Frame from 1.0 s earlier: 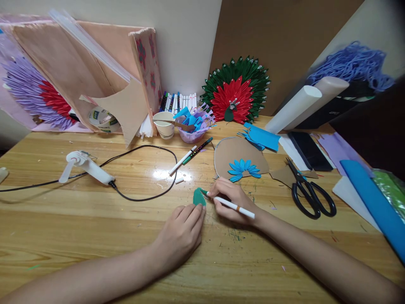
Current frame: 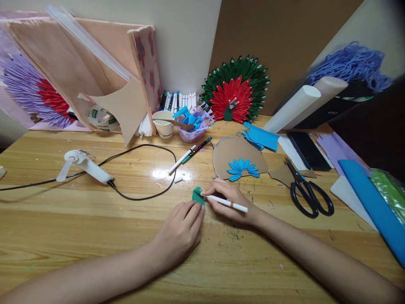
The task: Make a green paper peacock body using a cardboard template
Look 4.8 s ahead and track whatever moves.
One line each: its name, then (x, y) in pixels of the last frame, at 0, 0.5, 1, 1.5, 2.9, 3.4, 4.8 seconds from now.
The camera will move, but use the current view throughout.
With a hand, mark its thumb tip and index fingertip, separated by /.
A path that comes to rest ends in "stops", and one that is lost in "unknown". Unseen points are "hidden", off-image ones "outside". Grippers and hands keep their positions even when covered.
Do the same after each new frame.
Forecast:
white marker with green tip: (223, 202) (230, 193) (231, 191) (230, 196) (232, 198) (232, 198) (236, 199)
left hand: (199, 224)/(206, 209) (202, 222)/(203, 205) (193, 206)/(200, 188) stops
right hand: (211, 199)/(205, 197) (215, 189)/(210, 186) (213, 196)/(212, 194) (215, 199)/(212, 200) (217, 202)/(213, 203) (217, 203)/(215, 205) (219, 200)/(216, 203)

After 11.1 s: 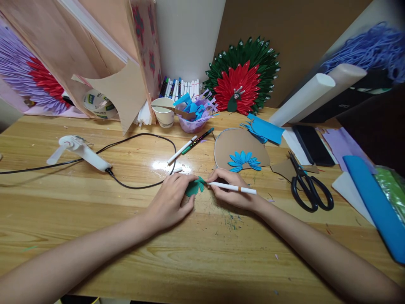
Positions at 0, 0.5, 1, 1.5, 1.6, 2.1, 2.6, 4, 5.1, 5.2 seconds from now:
green cardboard peacock body cutout: (194, 187) (194, 187) (194, 186) (194, 187) (194, 187) (191, 185) (190, 177) (293, 136) (296, 149) (296, 150)
white marker with green tip: (229, 187) (230, 188) (227, 188) (230, 187) (231, 190) (237, 185) (227, 185) (231, 164) stops
black-handled scissors: (304, 179) (304, 179) (304, 179) (304, 179) (304, 179) (304, 179) (304, 179) (323, 180) (310, 186) (311, 186)
left hand: (192, 196)/(199, 181) (192, 196)/(199, 181) (192, 196)/(200, 182) (191, 196)/(199, 182) (192, 196)/(199, 182) (191, 195)/(193, 177) (189, 178)/(192, 174) (301, 133)/(286, 138) (304, 149)/(288, 152) (303, 149)/(288, 153)
right hand: (213, 188)/(209, 188) (214, 188)/(209, 187) (211, 186)/(207, 183) (213, 186)/(210, 185) (214, 188)/(211, 188) (217, 181)/(214, 180) (213, 175)/(206, 171) (342, 174)/(288, 181) (338, 187)/(272, 186) (339, 187)/(273, 187)

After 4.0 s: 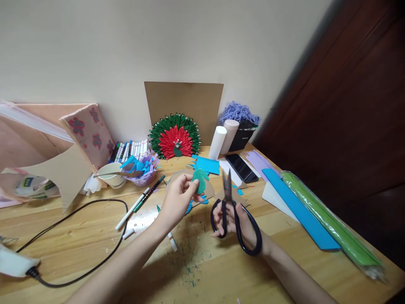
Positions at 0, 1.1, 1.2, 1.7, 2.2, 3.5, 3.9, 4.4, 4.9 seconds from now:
green cardboard peacock body cutout: (201, 181) (208, 189) (208, 189) (208, 189) (208, 190) (209, 190) (208, 189) (200, 182) (202, 184)
black-handled scissors: (229, 209) (224, 216) (224, 217) (224, 216) (223, 218) (224, 217) (241, 197) (233, 202) (221, 218)
left hand: (202, 179)/(199, 183) (210, 188)/(206, 191) (210, 189)/(206, 192) (210, 190)/(207, 193) (211, 190)/(207, 193) (210, 190)/(208, 192) (210, 188)/(207, 191) (205, 183)/(200, 185) (205, 186)/(200, 189)
right hand: (235, 201)/(218, 214) (234, 213)/(210, 224) (234, 213)/(211, 224) (234, 215)/(214, 226) (228, 220)/(216, 228) (230, 222)/(215, 227) (254, 185)/(227, 201) (244, 192)/(219, 211) (232, 214)/(210, 229)

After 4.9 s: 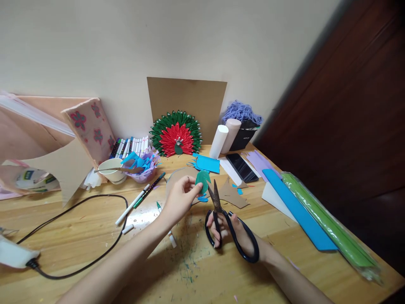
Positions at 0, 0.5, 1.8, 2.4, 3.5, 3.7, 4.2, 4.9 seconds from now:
green cardboard peacock body cutout: (202, 182) (211, 193) (209, 187) (209, 189) (212, 189) (211, 187) (211, 189) (213, 191)
black-handled scissors: (221, 216) (231, 205) (215, 218) (217, 220) (220, 219) stops
left hand: (206, 184)/(200, 187) (217, 196)/(212, 192) (212, 190)/(208, 194) (214, 194)/(208, 200) stops
right hand: (232, 212)/(209, 226) (218, 206)/(216, 209) (224, 214)/(200, 226) (226, 221)/(206, 233) (223, 221)/(210, 229) (221, 221)/(213, 229) (227, 221)/(211, 228) (233, 221)/(211, 228)

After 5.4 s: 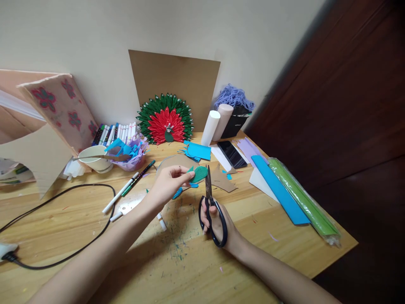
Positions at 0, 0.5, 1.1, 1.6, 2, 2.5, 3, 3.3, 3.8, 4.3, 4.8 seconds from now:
green cardboard peacock body cutout: (199, 175) (198, 181) (203, 186) (203, 180) (190, 175) (185, 172) (200, 197) (200, 190) (191, 181) stops
black-handled scissors: (210, 202) (220, 190) (222, 190) (224, 189) (233, 179) (234, 177) (222, 187) (224, 188) (211, 199) (208, 204) (206, 206)
left hand: (199, 174)/(194, 179) (198, 179)/(195, 182) (201, 179)/(201, 184) (208, 189)/(204, 191) (192, 182)/(186, 182) (185, 180)/(182, 184) (195, 206)/(194, 202) (199, 188)/(194, 193) (196, 180)/(186, 182) (192, 178)/(186, 182) (192, 179)/(187, 185)
right hand: (212, 206)/(202, 212) (217, 187)/(206, 196) (210, 187)/(207, 195) (210, 185)/(210, 193) (231, 182)/(235, 182) (226, 177)/(232, 177) (206, 189)/(216, 189) (206, 190)/(215, 190) (220, 189)/(197, 212) (222, 199)/(200, 220) (218, 207)/(202, 220)

